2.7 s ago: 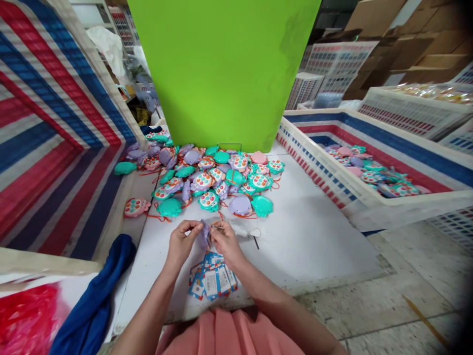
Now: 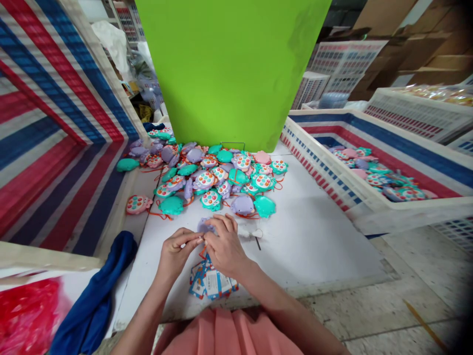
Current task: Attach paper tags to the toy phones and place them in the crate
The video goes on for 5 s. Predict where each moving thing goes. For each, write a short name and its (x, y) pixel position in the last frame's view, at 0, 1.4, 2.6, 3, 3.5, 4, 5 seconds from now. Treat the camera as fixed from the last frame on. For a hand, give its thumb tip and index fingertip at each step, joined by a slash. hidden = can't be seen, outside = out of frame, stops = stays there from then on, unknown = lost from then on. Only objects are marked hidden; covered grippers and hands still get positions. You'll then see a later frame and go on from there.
purple toy phone: (205, 227) (207, 227) (273, 207) hidden hidden hidden hidden
blue and white paper tag: hidden hidden (290, 189) (395, 159) hidden hidden hidden
left hand: (201, 240)/(204, 234) (203, 237)/(210, 232) (202, 241)/(204, 228) (206, 242)/(210, 233) (223, 240)/(226, 232) (222, 232)/(224, 234) (212, 278)/(214, 263)
right hand: (208, 242)/(203, 241) (212, 236)/(208, 242) (296, 177)/(290, 182) (396, 159)/(390, 157) (234, 241)/(229, 225) (231, 237)/(227, 235) (243, 226)/(247, 227)

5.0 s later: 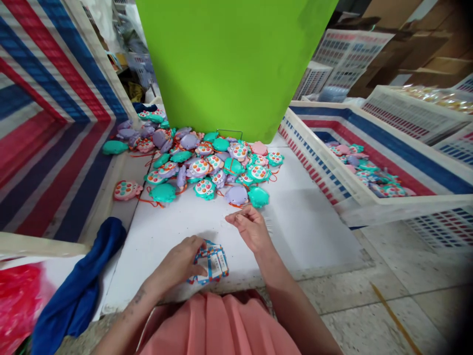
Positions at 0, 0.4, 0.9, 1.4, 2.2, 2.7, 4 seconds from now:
pink toy phone: (127, 190) (127, 190) (127, 190) (127, 190) (127, 190) (130, 188) (197, 224)
blue and white paper tag: hidden (198, 260) (201, 241) (205, 237) (203, 246) (217, 230) (209, 229)
left hand: (203, 264)/(206, 250) (198, 259)/(197, 254) (203, 241)/(204, 242) (205, 247)/(209, 233) (197, 239)/(203, 241) (142, 187)/(132, 180) (198, 231)/(204, 213)
right hand: (237, 216)/(241, 217) (227, 222)/(225, 220) (214, 237)/(212, 241) (212, 233)/(210, 237) (206, 240)/(201, 236) (217, 233)/(215, 236) (209, 234)/(206, 240)

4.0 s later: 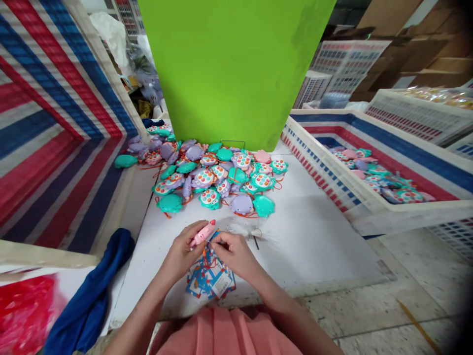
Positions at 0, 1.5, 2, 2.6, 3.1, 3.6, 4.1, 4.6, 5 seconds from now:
pink toy phone: (202, 235) (205, 240) (209, 231) (206, 250) (206, 251) (209, 253) (272, 208) hidden hidden
blue and white paper tag: (214, 240) hidden hidden hidden hidden hidden (281, 195) hidden hidden
left hand: (204, 241)/(209, 223) (210, 234)/(216, 219) (215, 246)/(222, 244) (205, 237)/(207, 233) (205, 239)/(208, 235) (209, 240)/(209, 240) (207, 240)/(209, 233) (227, 237)/(228, 230) (229, 234)/(231, 236)
right hand: (215, 245)/(212, 251) (214, 230)/(213, 234) (215, 230)/(214, 233) (214, 237)/(210, 237) (214, 237)/(211, 240) (216, 240)/(212, 242) (298, 180)/(295, 183) (297, 195)/(292, 189) (231, 233)/(225, 225)

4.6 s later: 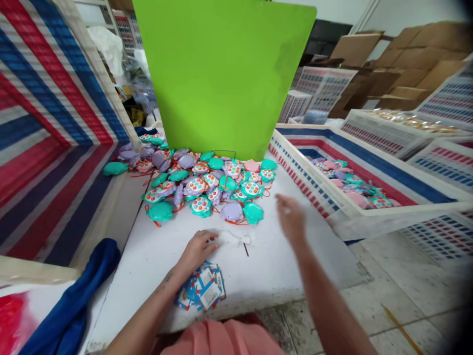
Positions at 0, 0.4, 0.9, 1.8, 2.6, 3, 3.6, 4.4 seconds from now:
blue and white paper tag: hidden hidden hidden hidden (208, 278) (209, 258) (213, 248) (210, 263)
left hand: (217, 245)/(219, 238) (220, 242)/(222, 244) (216, 240)/(217, 241) (204, 238)/(203, 243) (204, 287)/(214, 272) (211, 264)/(211, 261) (212, 259)/(217, 257) (205, 251)/(210, 252)
right hand: (282, 202)/(278, 196) (221, 241)/(215, 232) (217, 244)/(213, 236) (242, 235)/(242, 235) (229, 267)/(227, 265) (220, 267)/(217, 267) (217, 258)/(213, 260) (213, 249)/(212, 248)

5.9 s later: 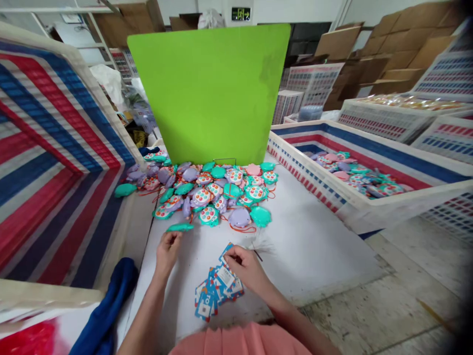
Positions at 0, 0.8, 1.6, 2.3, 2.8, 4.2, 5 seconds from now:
teal toy phone: (180, 228) (233, 249) (236, 252) (222, 247) (221, 241) stops
blue and white paper tag: (228, 253) hidden (227, 277) (228, 256) (224, 254) (216, 251) hidden
left hand: (182, 234)/(181, 237) (219, 251)/(217, 257) (223, 248)/(222, 255) (216, 244)/(218, 237) (222, 249)/(223, 246) (209, 244)/(208, 235) (216, 255)/(223, 251)
right hand: (226, 257)/(224, 261) (229, 230)/(229, 233) (238, 223)/(237, 226) (231, 248)/(231, 253) (225, 246)/(226, 251) (214, 250)/(211, 243) (215, 244)/(214, 244)

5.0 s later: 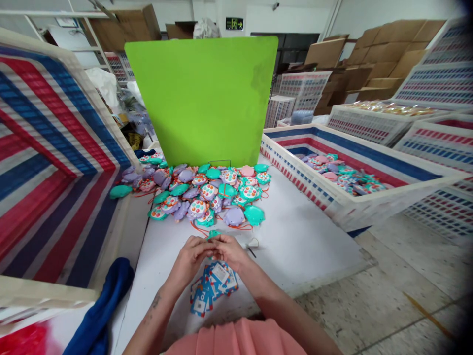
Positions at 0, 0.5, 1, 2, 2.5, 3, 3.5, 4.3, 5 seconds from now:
teal toy phone: (215, 235) (215, 244) (218, 252) (220, 249) (292, 189) hidden hidden hidden hidden
blue and white paper tag: hidden hidden (211, 250) (212, 254) (307, 179) hidden hidden hidden hidden
left hand: (211, 251)/(218, 247) (208, 243)/(207, 239) (205, 243)/(205, 241) (209, 245)/(209, 241) (212, 251)/(214, 246) (213, 250)/(217, 249) (225, 253)/(228, 252) (208, 248)/(208, 252) (215, 250)/(211, 250)
right hand: (210, 240)/(209, 241) (215, 237)/(213, 237) (212, 240)/(209, 243) (214, 240)/(212, 244) (312, 172)/(307, 176) (266, 218)/(261, 215) (236, 236)/(231, 234) (235, 234)/(235, 234) (230, 243)/(230, 244)

